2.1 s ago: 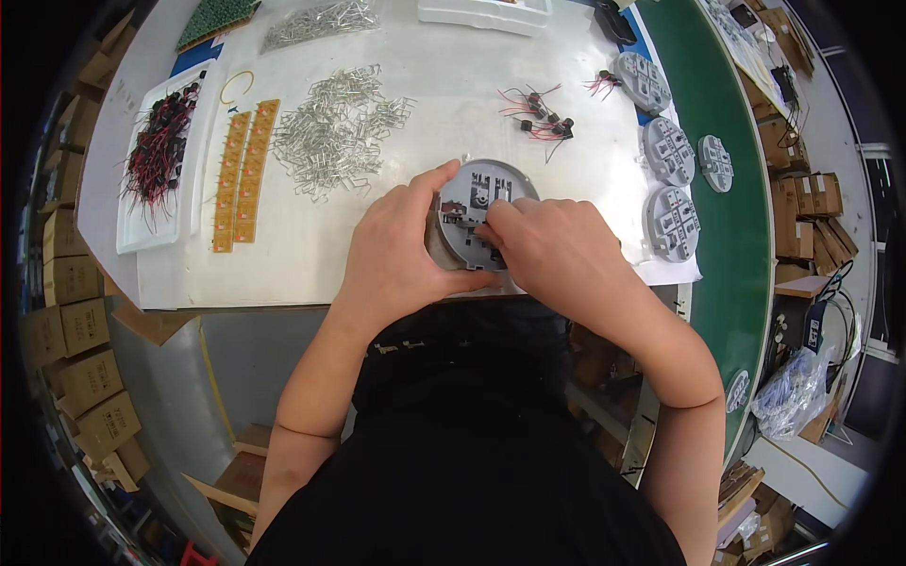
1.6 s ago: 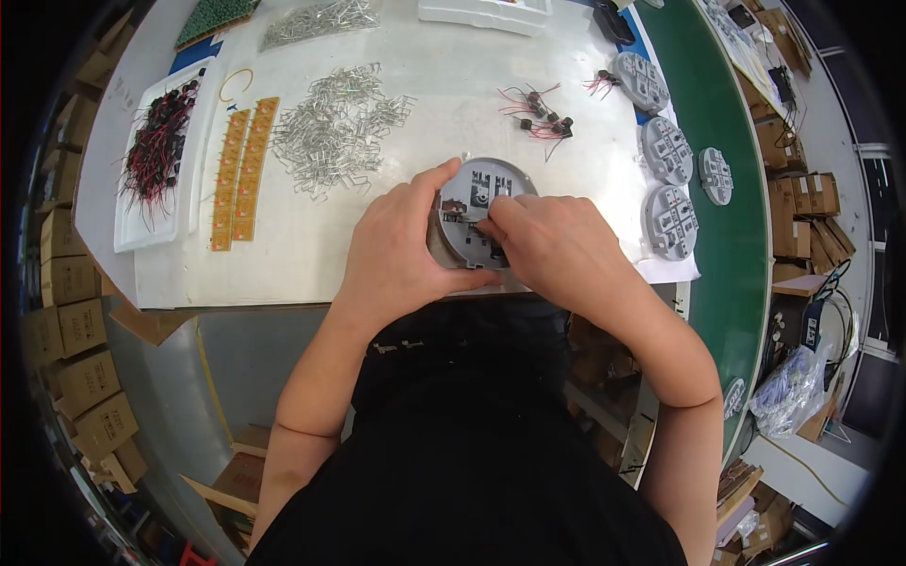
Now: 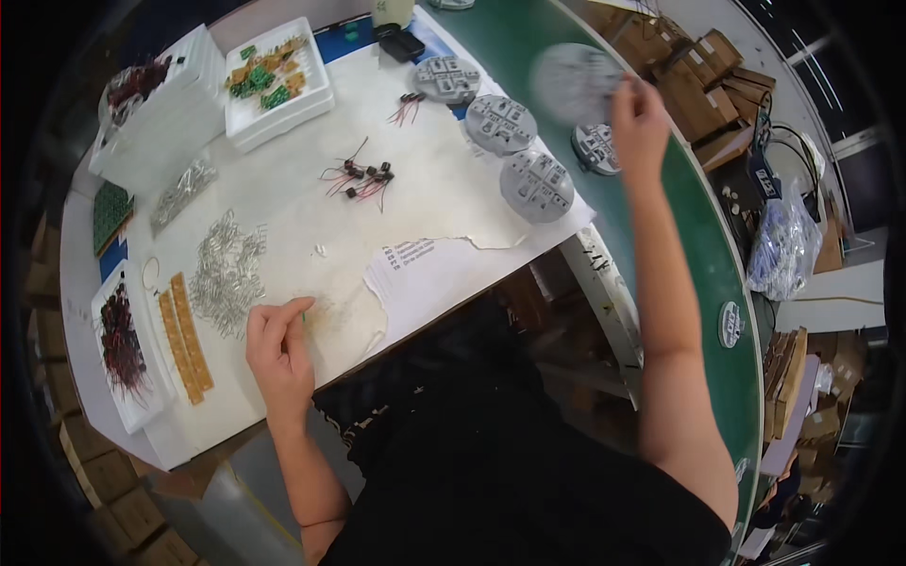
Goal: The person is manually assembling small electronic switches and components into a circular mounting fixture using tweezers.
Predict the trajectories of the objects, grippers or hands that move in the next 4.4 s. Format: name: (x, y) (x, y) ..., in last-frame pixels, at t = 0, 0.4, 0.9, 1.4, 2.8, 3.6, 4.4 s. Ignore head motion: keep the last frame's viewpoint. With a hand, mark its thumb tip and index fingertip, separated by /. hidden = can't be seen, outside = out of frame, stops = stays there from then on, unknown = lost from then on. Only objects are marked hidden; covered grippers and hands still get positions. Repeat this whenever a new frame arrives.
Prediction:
gray round plastic fixture: (578, 82) (625, 374) stops
gray round plastic fixture: (597, 149) (610, 153) (362, 308) (352, 293) (356, 285) (356, 290) (360, 297)
metal tweezers: hidden (609, 169) (349, 202) (298, 174) (362, 192) (389, 261) (397, 311)
small green circuit board: (303, 317) (296, 309) (288, 298) (280, 287) (289, 283) (291, 283) (326, 260)
left hand: (307, 315)/(312, 295) (310, 309)/(305, 288) (368, 343)/(313, 274) (377, 339)/(317, 264) (379, 330)/(322, 261) (380, 335)/(326, 261) (337, 271)/(337, 251)
right hand: (602, 115)/(603, 107) (601, 171)/(611, 166) (337, 230)/(326, 228) (300, 202)/(302, 193) (358, 232)/(352, 219) (378, 259)/(363, 240) (378, 279)/(362, 264)

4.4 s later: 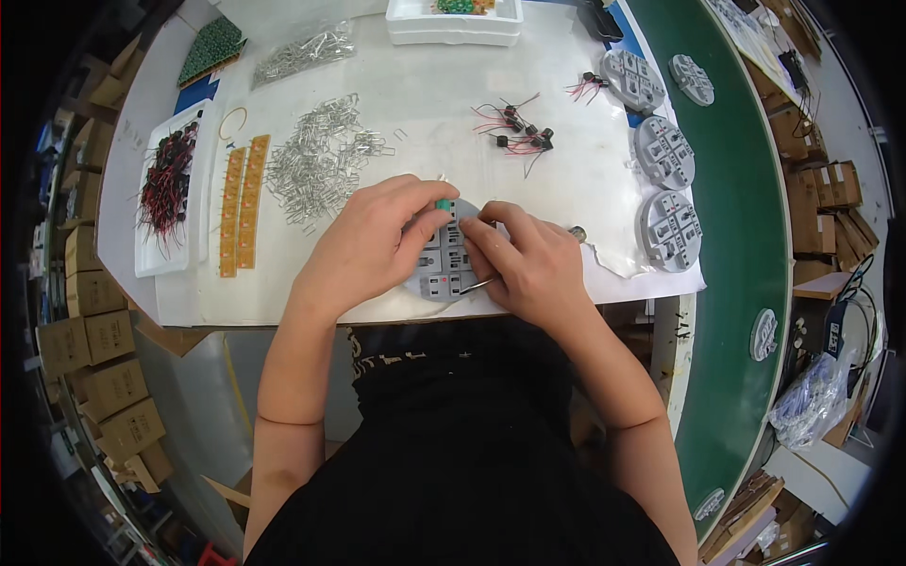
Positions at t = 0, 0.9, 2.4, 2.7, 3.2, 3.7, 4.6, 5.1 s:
metal tweezers: (481, 284) (565, 131) (556, 242) (567, 259) (570, 267) hidden hidden (499, 236)
small green circuit board: (444, 207) (436, 213) (436, 213) (436, 213) (436, 213) (436, 213) (466, 246) (482, 264)
black buzzer with red wires: hidden (523, 129) (472, 209) (494, 229) (478, 240) (485, 252) hidden hidden
left hand: (439, 217)/(448, 196) (434, 215)/(425, 170) (448, 228)/(456, 218) (446, 254)/(440, 245) (458, 251)/(465, 253) (441, 251)/(432, 243) (458, 291)/(473, 186) (458, 293)/(419, 200)
right hand: (475, 241)/(468, 221) (532, 136)/(532, 129) (477, 215)/(467, 188) (490, 252)/(491, 220) (482, 255)/(477, 223) (508, 251)/(492, 236) (479, 289)/(485, 250) (503, 240)/(509, 235)

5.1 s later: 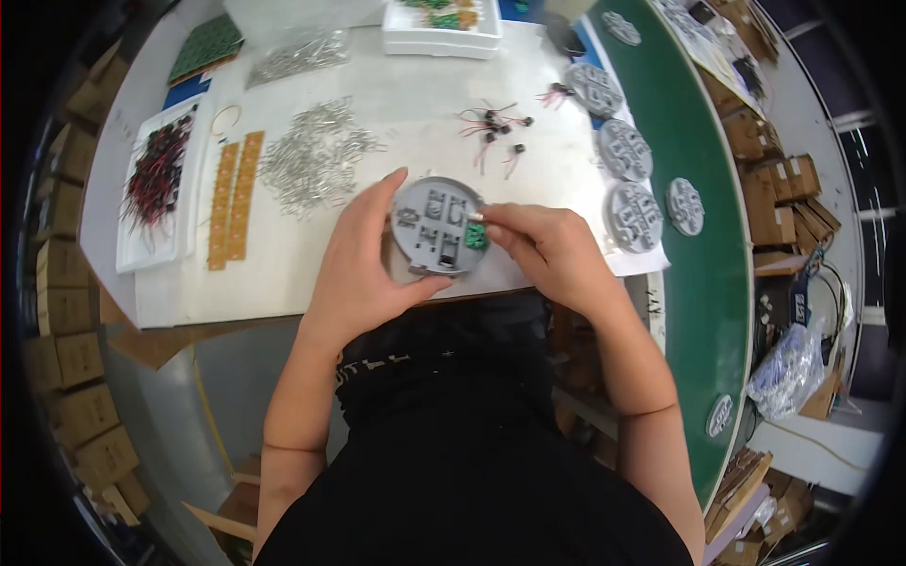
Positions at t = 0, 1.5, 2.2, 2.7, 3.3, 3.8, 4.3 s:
gray round plastic fixture: (439, 225) (434, 225) (425, 229) (428, 229) (431, 226) (431, 225) (709, 201)
metal tweezers: (484, 219) (442, 233) (429, 227) (438, 231) (438, 227) (443, 220) hidden
left hand: (446, 277)/(410, 190) (448, 283)/(412, 196) (450, 282)/(414, 194) (445, 281)/(413, 189) (413, 274)/(408, 184) (399, 246)/(400, 198) (374, 225)/(392, 206)
right hand: (489, 221)/(492, 219) (460, 242)/(474, 236) (470, 232)/(474, 233) (484, 241)/(483, 241) (457, 238)/(474, 234) (471, 249)/(475, 232) (725, 202)/(735, 214)

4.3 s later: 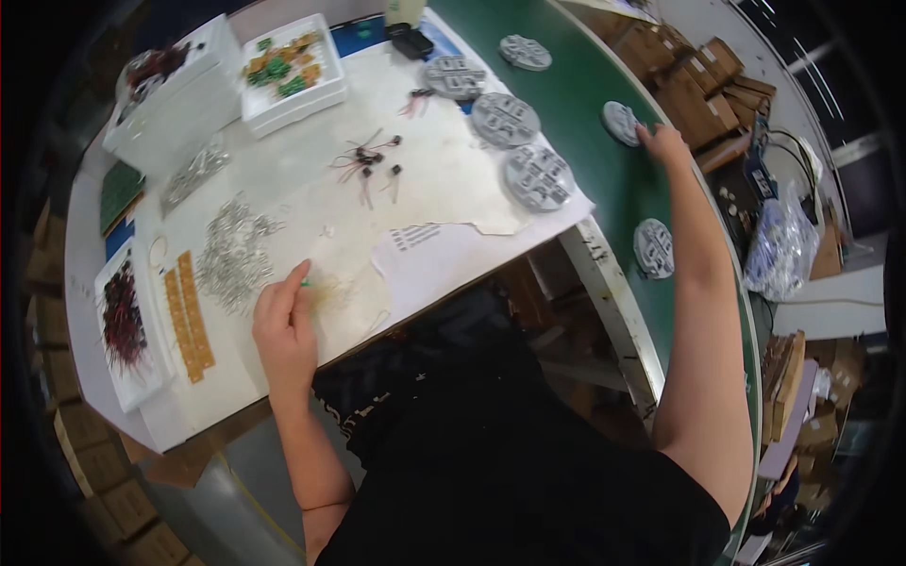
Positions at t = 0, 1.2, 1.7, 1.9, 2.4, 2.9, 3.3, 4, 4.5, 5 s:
gray round plastic fixture: (621, 123) (524, 190) stops
gray round plastic fixture: (653, 248) (378, 266) (406, 260) (415, 254) (413, 251) (416, 247) (414, 250) (405, 257) (399, 262) (381, 276)
metal tweezers: hidden (406, 160) (271, 194) (274, 192) (339, 194) (342, 202) (347, 228) (344, 216) (374, 260) (389, 271)
small green circuit board: (304, 282) hidden (324, 262) (330, 255) hidden hidden hidden hidden (322, 263) (315, 267)
left hand: (301, 297)/(308, 274) (356, 323)/(307, 257) (378, 318)/(332, 253) (387, 318)/(341, 250) (385, 313)/(319, 250) stops
right hand: (640, 116)/(656, 122) (414, 193)/(403, 178) (291, 201)/(286, 196) (299, 207)/(298, 199) (345, 230)/(357, 224) (348, 237)/(364, 231) (356, 232)/(338, 229) (353, 236)/(336, 229) (377, 248)/(345, 240) (369, 257)/(362, 245)

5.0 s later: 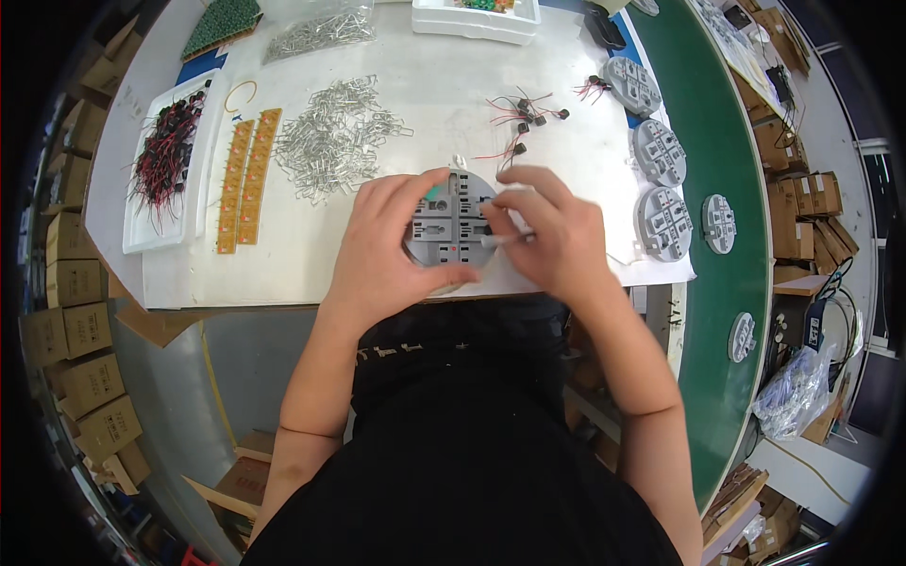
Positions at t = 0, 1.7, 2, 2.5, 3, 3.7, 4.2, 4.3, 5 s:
gray round plastic fixture: (452, 221) (464, 219) (468, 216) (479, 226) (480, 213) stops
metal tweezers: (510, 238) hidden (485, 226) hidden hidden (468, 221) (459, 235) (459, 233) (472, 225)
small green circuit board: (435, 192) (468, 179) (468, 179) (493, 207) (516, 235) hidden hidden hidden hidden
black buzzer with red wires: (520, 149) (491, 236) hidden hidden hidden hidden hidden hidden hidden
left hand: (465, 260)/(446, 173) (463, 245)/(456, 227) (459, 237)/(450, 220) (470, 265)/(490, 157) (470, 277)/(450, 197) (488, 278)/(449, 167) (487, 276)/(447, 170) (488, 279)/(451, 172) (493, 287)/(449, 173)
right hand: (495, 213)/(497, 198) (503, 238)/(496, 220) (513, 236)/(497, 219) (506, 263)/(505, 233) (519, 225)/(530, 217) (491, 230)/(518, 236) (481, 241)/(507, 243) (480, 243)/(507, 247) (490, 234)/(512, 239)

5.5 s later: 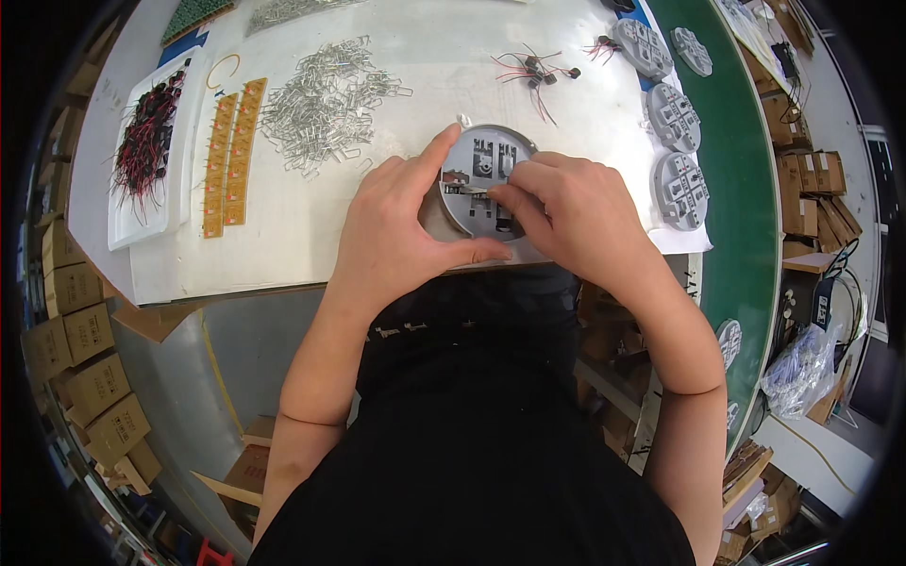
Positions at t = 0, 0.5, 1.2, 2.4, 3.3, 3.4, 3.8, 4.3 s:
gray round plastic fixture: (488, 181) (486, 180) (485, 180) (803, 262) stops
gray round plastic fixture: (728, 342) hidden hidden (700, 399) (495, 204) (494, 198) (460, 189) (451, 194)
gray round plastic fixture: (692, 51) (692, 51) (692, 51) (692, 51) (704, 126) (703, 130) (711, 137) (621, 63)
metal tweezers: (477, 190) (467, 186) (464, 187) hidden (726, 123) hidden hidden hidden
small green circuit board: hidden hidden hidden (408, 189) (415, 149) (413, 144) (416, 131) (438, 121)
left hand: (501, 256)/(453, 133) (502, 246)/(463, 129) (494, 246)/(457, 130) (405, 198)/(415, 172) (452, 251)/(437, 145) (453, 248)/(432, 141) (461, 233)/(441, 131) (440, 196)/(479, 131)
right hand: (504, 194)/(528, 198) (489, 193)/(513, 197) (493, 193)/(521, 199) (696, 392)/(729, 385) (698, 119)/(717, 114) (693, 124)/(710, 117) (704, 143)/(719, 126) (619, 59)/(630, 28)

